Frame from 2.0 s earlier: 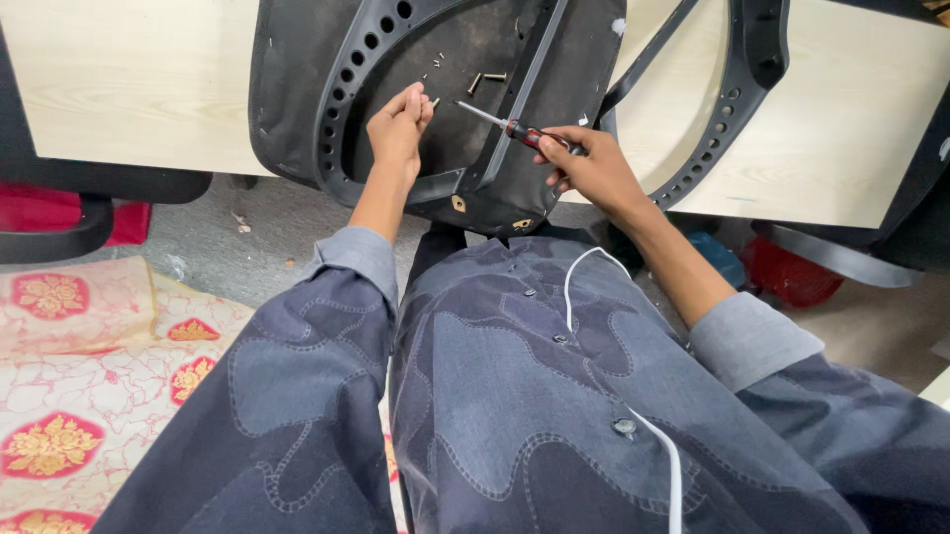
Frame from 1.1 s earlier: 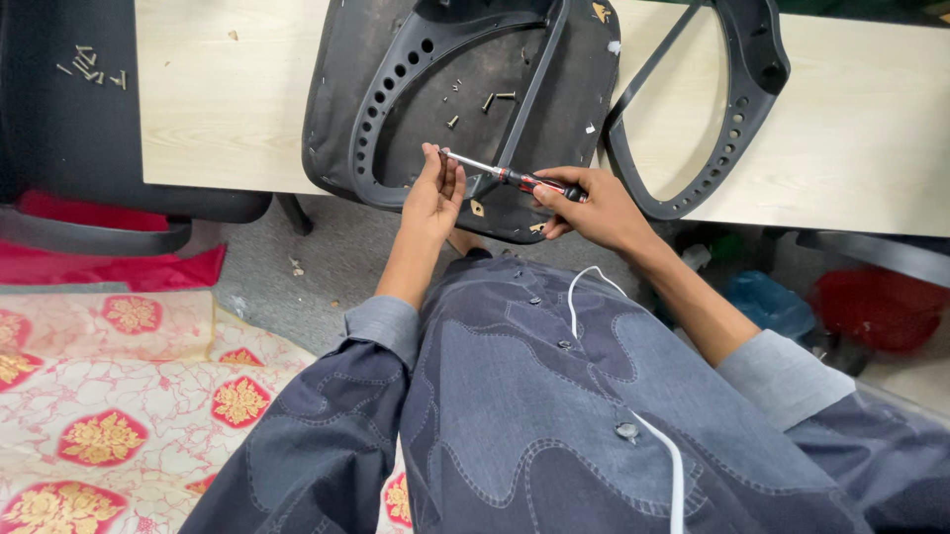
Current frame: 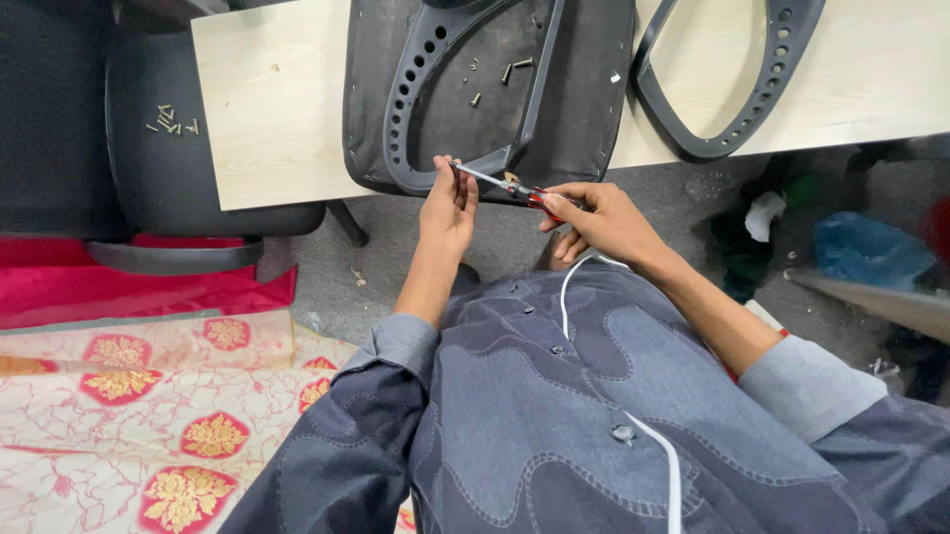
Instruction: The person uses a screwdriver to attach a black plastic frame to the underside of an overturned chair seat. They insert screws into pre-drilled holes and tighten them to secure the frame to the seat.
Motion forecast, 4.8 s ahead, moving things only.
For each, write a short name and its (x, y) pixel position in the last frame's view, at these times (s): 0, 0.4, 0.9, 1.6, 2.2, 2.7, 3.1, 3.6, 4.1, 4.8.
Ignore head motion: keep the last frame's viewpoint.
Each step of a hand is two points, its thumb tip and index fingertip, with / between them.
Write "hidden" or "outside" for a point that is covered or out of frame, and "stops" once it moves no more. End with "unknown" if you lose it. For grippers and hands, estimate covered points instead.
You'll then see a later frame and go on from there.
red and black screwdriver: (521, 191) (502, 187) (490, 185) (448, 196) (435, 198) (434, 198) (420, 198) (359, 173) (353, 146) (347, 136)
small metal screw: (451, 163) (438, 152) (436, 181) (397, 199) (388, 203) hidden hidden hidden hidden hidden
black plastic armrest frame with holes: (473, 74) (473, 74) (497, 86) (487, 92) (480, 94) (483, 93) (470, 109) (429, 95) (435, 86) (433, 83)
left hand: (437, 161)/(452, 160) (418, 157)/(455, 157) (418, 170)/(417, 177) (414, 194)/(405, 187) (406, 195)/(396, 187) (406, 204)/(408, 203) (403, 214)/(394, 201) (360, 202)/(353, 197) (372, 185)/(373, 179) (366, 174)/(354, 173)
right hand: (550, 197)/(540, 197) (534, 197)/(520, 199) (503, 188)/(507, 187) (457, 198)/(466, 196) (442, 194)/(457, 202) (436, 219)/(442, 181) (425, 179)/(440, 178) (380, 183)/(362, 152) (343, 127)/(367, 111) (332, 114)/(368, 119)

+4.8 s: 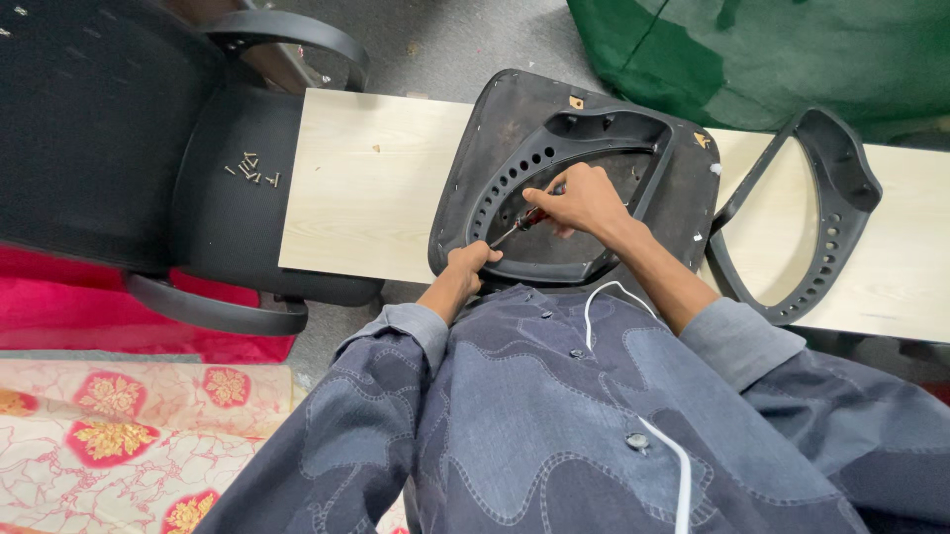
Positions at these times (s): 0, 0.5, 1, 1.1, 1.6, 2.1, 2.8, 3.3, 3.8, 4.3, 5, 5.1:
left hand: (498, 254)/(479, 253) (499, 255)/(491, 253) (501, 254)/(491, 252) (502, 254)/(494, 252) (505, 254)/(498, 252) (505, 255)/(498, 255) (505, 253)/(498, 252) (505, 254)/(496, 251) (504, 249)/(495, 243) (502, 252)/(490, 243) stops
right hand: (529, 197)/(548, 207) (509, 209)/(537, 222) (539, 232)/(530, 212) (527, 229)/(535, 211) (536, 226)/(522, 205) (525, 209)/(541, 211) (523, 224)/(535, 211) (526, 227)/(549, 225) (541, 218)/(528, 203) (530, 213)/(541, 212) (523, 212)/(537, 213) (531, 220)/(533, 195)

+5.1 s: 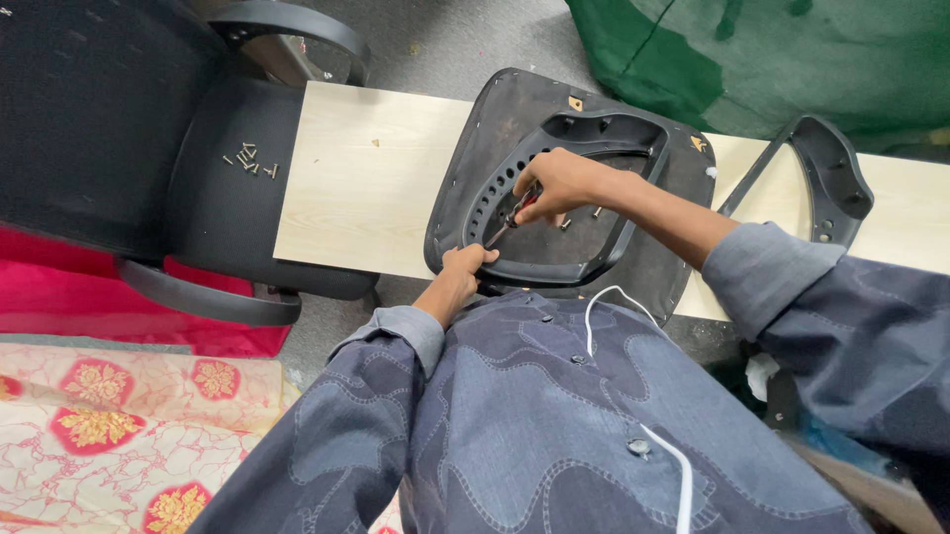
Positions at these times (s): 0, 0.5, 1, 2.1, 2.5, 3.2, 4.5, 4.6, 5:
red and black screwdriver: (515, 215) (512, 222) (508, 225) (504, 240) (497, 245) (504, 253) (510, 275) stops
black plastic armrest frame with holes: (566, 194) (564, 196) (564, 196) (563, 199) (560, 200) (560, 201) (573, 216) stops
left hand: (495, 253)/(478, 245) (493, 256)/(480, 247) (494, 255)/(481, 249) (490, 262)/(472, 256) (489, 260)/(476, 252) (486, 262)/(478, 248) (494, 285)/(487, 270) stops
right hand: (526, 221)/(528, 195) (519, 223)/(532, 223) (521, 234)/(513, 223) (510, 251)/(511, 246) (496, 243)/(516, 258) (509, 270)/(513, 253) (509, 274)/(535, 285) (507, 268)/(528, 285) (520, 284)/(531, 273)

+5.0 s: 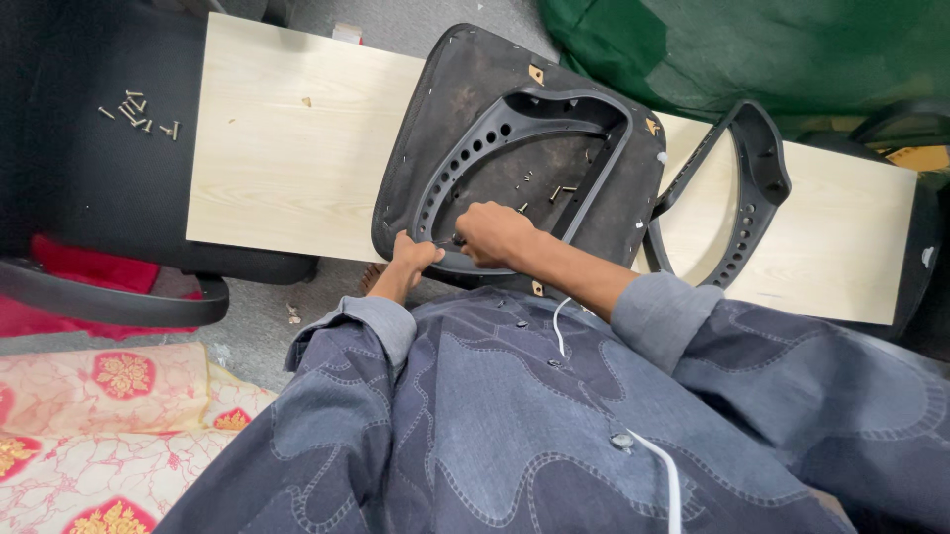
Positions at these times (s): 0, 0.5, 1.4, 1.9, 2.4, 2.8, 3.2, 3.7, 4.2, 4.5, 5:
left hand: (441, 252)/(430, 233) (443, 254)/(429, 236) (443, 254)/(430, 238) (446, 253)/(429, 236) (445, 254)/(428, 238) (446, 252)/(424, 235) (446, 253)/(426, 236) (446, 250)/(417, 233) (442, 252)/(428, 234) (442, 252)/(428, 235) (446, 249)/(403, 239)
right hand: (468, 254)/(479, 242) (466, 240)/(482, 249) (465, 245)/(477, 251) (480, 253)/(475, 247) (470, 251)/(490, 256) (484, 264)/(479, 253) (473, 253)/(489, 258) (468, 252)/(478, 243) (459, 252)/(481, 246) (464, 258)/(471, 247) (446, 246)/(481, 255)

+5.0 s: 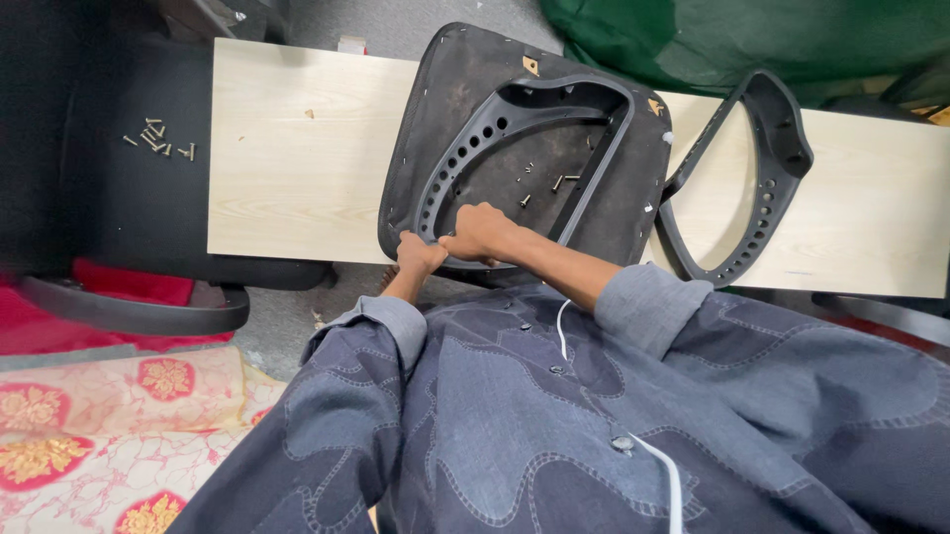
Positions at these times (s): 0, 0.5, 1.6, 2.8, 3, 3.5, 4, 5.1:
red and black screwdriver: (456, 239) (447, 242) (597, 210) (582, 196) (579, 203) (578, 215) (559, 210) (547, 206)
small metal screw: hidden hidden hidden (528, 176) (521, 178) (513, 182) (500, 168) (498, 157)
black plastic armrest frame with holes: (522, 169) (527, 179) (427, 198) stops
left hand: (447, 244)/(406, 236) (443, 254)/(407, 248) (509, 174)/(500, 168) (517, 171)/(522, 176) (513, 170)/(518, 175) (506, 177)/(511, 179) (493, 161)/(499, 164) (491, 156)/(501, 156)
right hand: (442, 242)/(478, 249) (446, 243)/(458, 230) (605, 218)/(609, 229) (592, 208)/(595, 203) (593, 216)/(593, 205) (595, 230)/(592, 210) (567, 231)/(570, 203) (552, 230)/(560, 202)

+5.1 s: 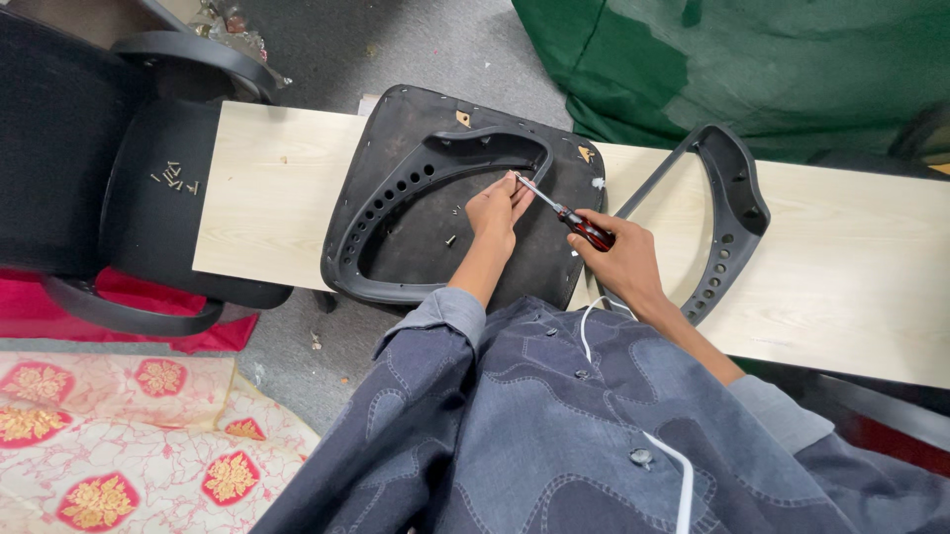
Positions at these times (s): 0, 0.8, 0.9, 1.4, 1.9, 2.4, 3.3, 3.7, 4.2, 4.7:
red and black screwdriver: (567, 217) (565, 218) (565, 219) (559, 219) (560, 221) (559, 223) (549, 245) (544, 233) (543, 228) (544, 224)
small metal screw: (517, 177) (514, 179) (514, 180) (510, 176) (510, 174) (511, 179) (496, 215) (493, 211) stops
left hand: (510, 175)/(519, 176) (507, 171)/(516, 179) (508, 173)/(516, 180) (501, 174)/(510, 173) (503, 173)/(513, 171) (502, 174)/(513, 173) (489, 214)/(501, 213) stops
right hand: (572, 238)/(579, 213) (572, 243)/(576, 217) (573, 241)/(577, 217) (566, 233)/(568, 218) (576, 229)/(561, 227) (583, 223)/(570, 239) (562, 248)/(555, 252) (556, 236)/(553, 238) stops

